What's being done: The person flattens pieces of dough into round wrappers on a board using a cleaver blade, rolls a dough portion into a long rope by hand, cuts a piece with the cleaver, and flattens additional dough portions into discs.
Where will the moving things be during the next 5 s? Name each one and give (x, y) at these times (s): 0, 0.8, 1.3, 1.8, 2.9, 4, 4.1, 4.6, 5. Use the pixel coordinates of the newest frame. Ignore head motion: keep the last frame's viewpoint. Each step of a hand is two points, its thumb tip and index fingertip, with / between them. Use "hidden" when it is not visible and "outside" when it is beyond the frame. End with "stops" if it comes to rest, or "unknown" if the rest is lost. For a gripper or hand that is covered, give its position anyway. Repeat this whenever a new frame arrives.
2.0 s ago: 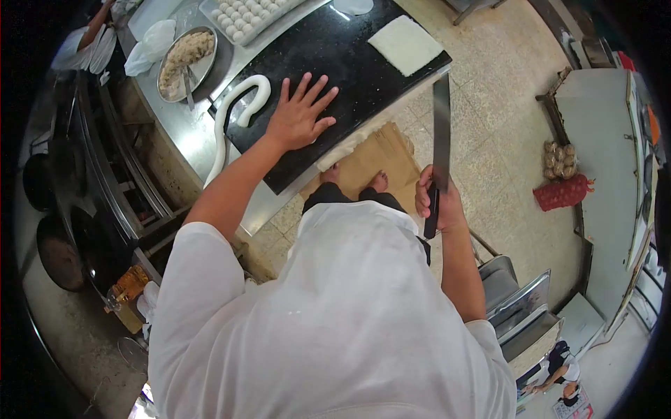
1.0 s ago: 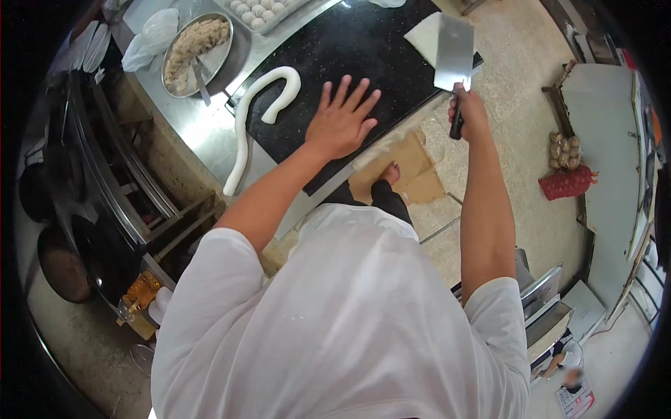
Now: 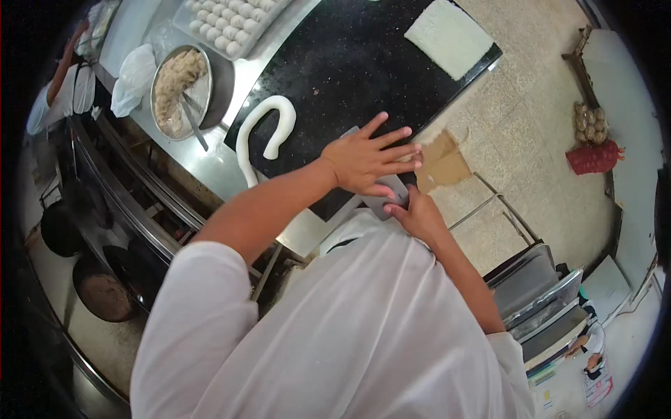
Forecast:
steel cleaver with black handle: (382, 186) (393, 140) (397, 134) (412, 135) (417, 158) (508, 111) (513, 80) (402, 139) (304, 182)
long white dough rope: (246, 126) (246, 126) (246, 126) (246, 126) (246, 126) (246, 126) (246, 126) (242, 147) (240, 150)
white dough piece: hidden (351, 153) (354, 152) (359, 153) (359, 148) outside stops
left hand: (390, 194)/(416, 163) (409, 134)/(430, 100) (411, 122)/(429, 84) (426, 124)/(445, 87) (368, 140)/(358, 122) (357, 22)/(332, 0) (356, 81)/(334, 50) (280, 151)/(264, 149) (274, 176)/(268, 174)
right hand: (388, 198)/(403, 180) (399, 175)/(420, 147) (404, 164)/(423, 141) (416, 165)/(435, 145) (428, 206)/(440, 196) (514, 152)/(507, 146) (503, 119)/(492, 116) (425, 179)/(424, 172) (351, 207)/(350, 197)

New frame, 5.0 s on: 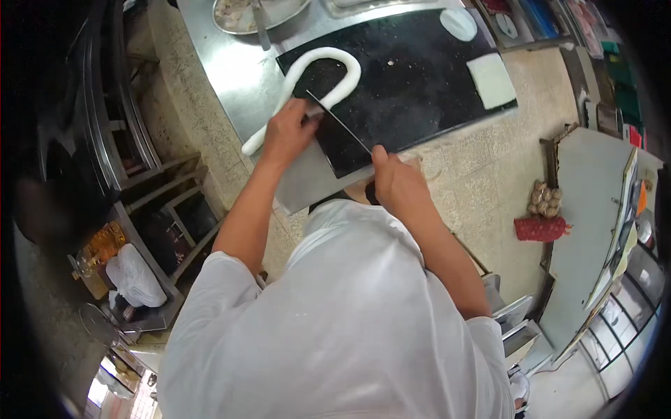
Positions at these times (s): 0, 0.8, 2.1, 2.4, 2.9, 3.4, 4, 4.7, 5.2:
steel cleaver with black handle: (344, 126) (486, 103) (402, 167) (415, 135) (429, 134) (417, 133) (440, 137) (388, 140) (473, 147)
long white dough rope: (295, 70) (320, 61) stops
white dough piece: (307, 117) hidden (377, 116) (383, 132) (389, 132) (384, 130) (391, 127) (390, 129) (456, 27)
left hand: (319, 107)/(311, 103) (424, 136)/(438, 108) (415, 177)/(441, 161) (431, 139)/(455, 120) (443, 139)/(468, 121) (437, 133)/(461, 116) (467, 119)/(477, 88) (397, 123)/(400, 108) (450, 14)/(436, 3)
right hand: (380, 165)/(380, 157) (486, 120)/(481, 130) (402, 185)/(415, 176) (413, 162)/(430, 151) (426, 162)/(440, 152) (417, 151)/(425, 155) (429, 164)/(448, 158) (400, 166)/(413, 156) (484, 180)/(488, 176)

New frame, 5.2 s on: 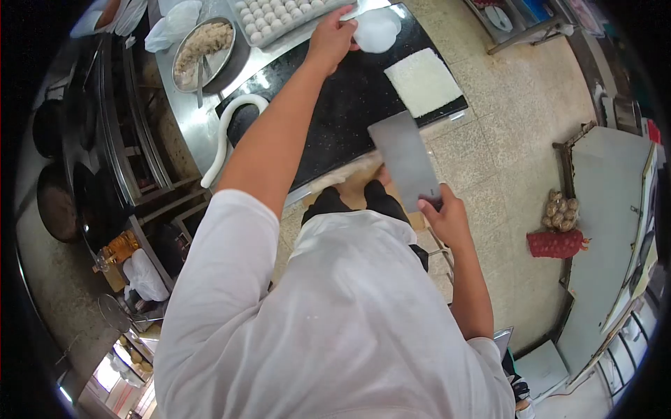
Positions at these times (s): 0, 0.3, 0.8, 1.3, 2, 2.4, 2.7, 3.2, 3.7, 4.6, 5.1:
steel cleaver with black handle: (405, 163) (453, 103) (301, 149) (300, 187) (407, 117) (327, 169) (326, 188) (328, 184) (332, 186) (345, 165) (371, 141)
long white dough rope: (224, 118) (224, 118) (218, 131) (227, 118) stops
white dough piece: hidden hidden hidden hidden hidden hidden hidden (315, 134) (314, 135) (314, 154) (323, 143)
left hand: (355, 21)/(349, 12) (320, 110)/(319, 87) (253, 142)/(245, 136) (254, 162)/(248, 160) (354, 154)/(368, 119) (345, 166)/(371, 139) (326, 200)/(360, 183) (336, 197)/(367, 184) (341, 195)/(373, 179) (367, 161)/(399, 137) (390, 134)/(413, 103)
right hand: (419, 200)/(429, 194) (437, 140)/(435, 141) (323, 188)/(329, 188) (327, 216)/(332, 211) (407, 143)/(406, 153) (339, 181)/(353, 184) (326, 200)/(351, 180) (326, 201)/(350, 192) (334, 208)/(368, 176) (343, 183)/(367, 174) (364, 170)/(390, 165)

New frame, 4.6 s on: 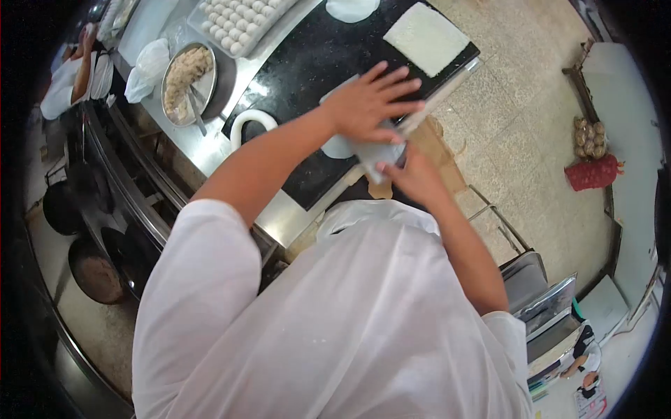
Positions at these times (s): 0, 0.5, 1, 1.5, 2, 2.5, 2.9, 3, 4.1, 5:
steel cleaver with black handle: (375, 147) (394, 114) (392, 121) (387, 155) (467, 48) (340, 139) (313, 182) (333, 185) (357, 156) (368, 158)
long white dough rope: (236, 134) (236, 134) (236, 134) (236, 134) (236, 134) (239, 157) (237, 150) stops
white dough piece: (339, 145) (345, 130) (343, 127) (357, 85) (348, 8) stops
white dough piece: hidden hidden hidden hidden hidden hidden (266, 176) (270, 183) (330, 160) hidden
left hand: (397, 136)/(421, 102) (412, 102)/(425, 62) (346, 120)/(339, 102) (349, 71)/(343, 56) (330, 84)/(314, 59) (277, 157)/(266, 154) (270, 177)/(266, 174) (271, 176)/(268, 175) (379, 144)/(393, 108) (381, 174)/(406, 145)
right hand: (379, 166)/(400, 150) (396, 146)/(421, 134) (409, 161)/(424, 154) (421, 176)/(428, 163) (464, 89)/(462, 93) (374, 174)/(375, 170) (352, 201)/(352, 192) (371, 206)/(371, 195) (377, 157)/(389, 154) (379, 185)/(406, 151)

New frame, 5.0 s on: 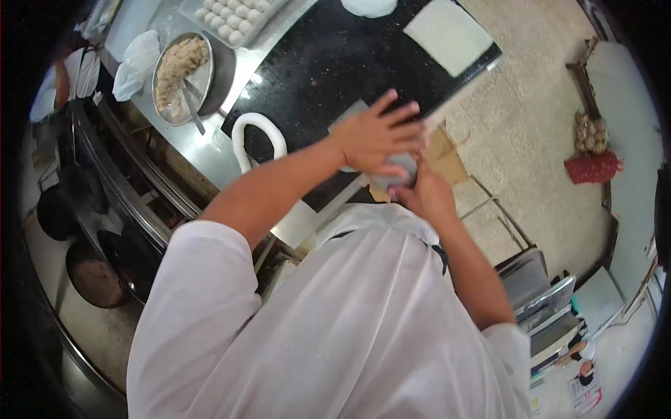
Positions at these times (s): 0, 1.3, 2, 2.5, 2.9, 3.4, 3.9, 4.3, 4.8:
steel cleaver with black handle: (384, 159) (408, 127) (350, 126) (438, 130) (458, 59) (287, 178) (406, 181) (456, 55) (379, 161)
long white dough rope: (238, 144) (238, 144) (238, 144) (238, 144) (238, 144) (245, 159) (239, 146) stops
white dough piece: hidden (356, 144) (350, 145) outside stops
left hand: (398, 177)/(424, 147) (426, 109)/(440, 68) (347, 143)/(342, 126) outside (302, 153)/(287, 141) (281, 168)/(268, 161) (351, 173)/(347, 151) (397, 134)/(399, 95) (396, 153)/(412, 116)
right hand: (394, 187)/(422, 152) (413, 153)/(437, 134) (377, 159)/(390, 145) (466, 170)/(471, 153) (459, 90)/(460, 95) (337, 199)/(338, 192) (434, 220)/(439, 216) (465, 80)/(459, 92) (397, 167)/(406, 163)

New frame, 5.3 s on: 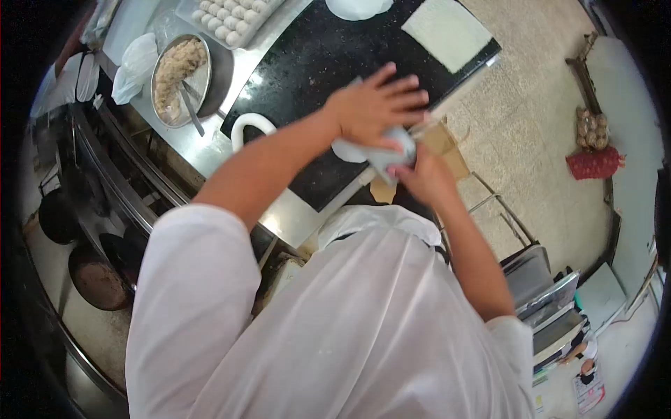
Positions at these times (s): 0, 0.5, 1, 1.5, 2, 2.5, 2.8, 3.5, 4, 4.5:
steel cleaver with black handle: (382, 145) (393, 143) (402, 137) (381, 144) (408, 147) (391, 196) (396, 108) (447, 95) (427, 89) (307, 180)
long white dough rope: (237, 140) (237, 140) (237, 140) (237, 140) (237, 140) (237, 140) (237, 140) (237, 140) (242, 161) (238, 174)
white dough piece: (349, 150) (353, 150) (358, 146) (348, 149) (359, 147) (356, 153) (353, 131) (349, 4) stops
left hand: (396, 146)/(424, 115) (406, 145)/(429, 113) (418, 133)/(439, 101) (397, 132)/(419, 96) (428, 147)/(453, 113) (374, 143)/(358, 130) (348, 129)/(342, 112) (318, 19)/(294, 7) (283, 153)/(266, 151) (271, 177)/(265, 171)
right hand: (394, 168)/(413, 145) (402, 170)/(424, 148) (414, 162)/(432, 139) (389, 159)/(405, 149) (411, 175)/(434, 155) (407, 230)/(424, 211) (416, 149)/(431, 141) (484, 139)/(488, 129) (440, 128)/(441, 129) (354, 199)/(357, 193)

